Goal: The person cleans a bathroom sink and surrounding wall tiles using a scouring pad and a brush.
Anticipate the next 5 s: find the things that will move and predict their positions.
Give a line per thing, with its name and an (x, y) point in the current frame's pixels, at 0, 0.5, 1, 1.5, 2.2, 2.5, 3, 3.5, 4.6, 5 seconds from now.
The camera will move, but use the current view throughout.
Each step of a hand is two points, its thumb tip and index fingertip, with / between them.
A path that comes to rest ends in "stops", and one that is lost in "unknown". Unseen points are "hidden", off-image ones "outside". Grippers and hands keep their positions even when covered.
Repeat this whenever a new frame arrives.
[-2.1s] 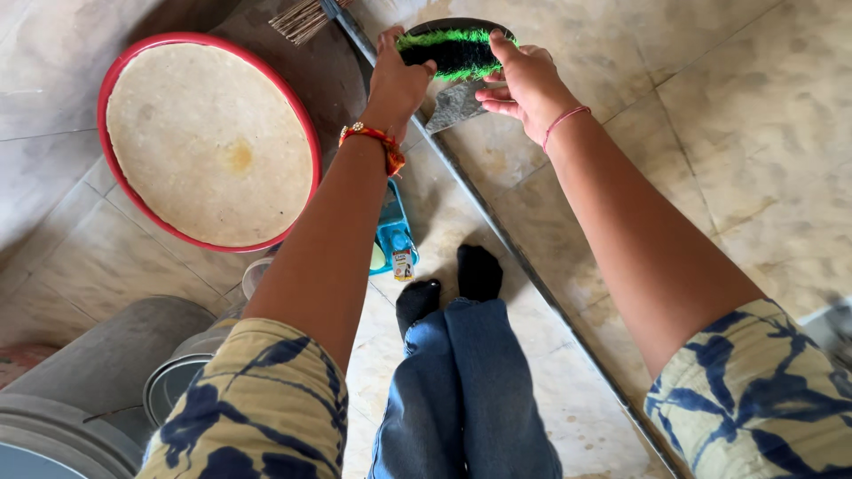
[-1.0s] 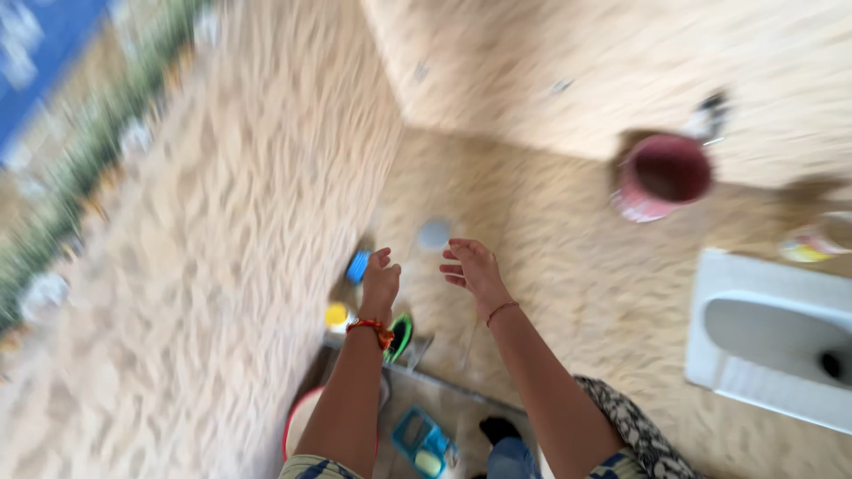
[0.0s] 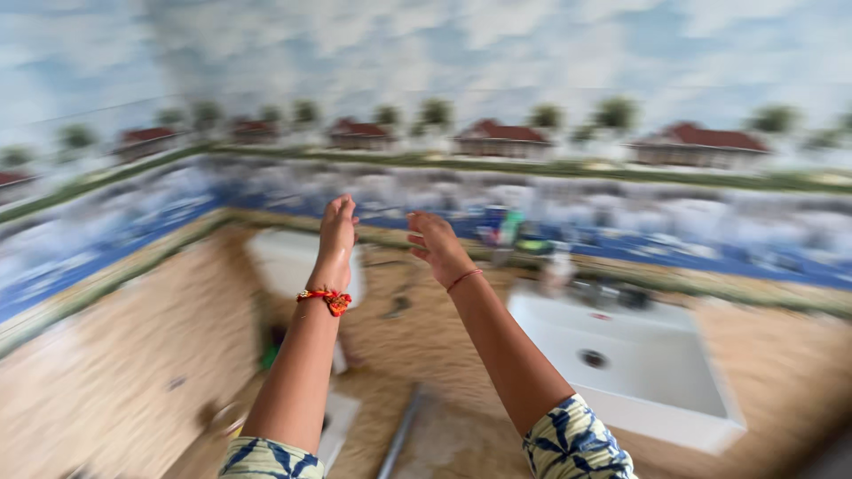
chrome tap lever handle: hidden (632, 231) (632, 231) (632, 231) (659, 224) stops
left hand: (350, 201)/(353, 201) (604, 165)/(604, 173) (614, 207)/(615, 215) (606, 228)/(614, 235) (619, 237)/(626, 238) (632, 240)/(630, 236) (622, 238)/(630, 240) (597, 226)/(615, 223) (543, 288)/(545, 289) (562, 287)/(562, 294)
right hand: (415, 216)/(412, 213) (696, 188)/(682, 188) (702, 217)/(686, 221) (674, 220)/(668, 231) (661, 231)/(647, 239) (640, 220)/(623, 229) (609, 233)/(613, 236) (633, 238)/(626, 233) (588, 252)/(582, 254) (630, 230)/(627, 228)

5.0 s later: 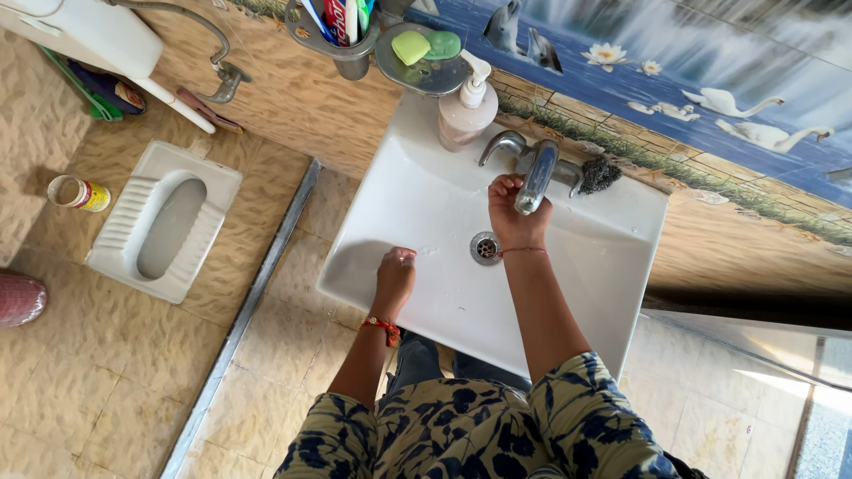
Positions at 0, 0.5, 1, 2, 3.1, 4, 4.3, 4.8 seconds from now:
left hand: (409, 255)/(412, 256) (404, 254)/(402, 253) (480, 341)/(470, 315) (480, 320)/(471, 315) (440, 187)/(462, 192) (470, 172)/(490, 176) (570, 279)/(584, 272) (533, 316)/(559, 304)
right hand: (530, 184)/(525, 184) (446, 216)/(437, 235) (527, 191)/(526, 196) (476, 310)/(471, 315) (494, 219)/(475, 219) (533, 186)/(525, 201) (584, 278)/(577, 269) (569, 294)/(590, 266)

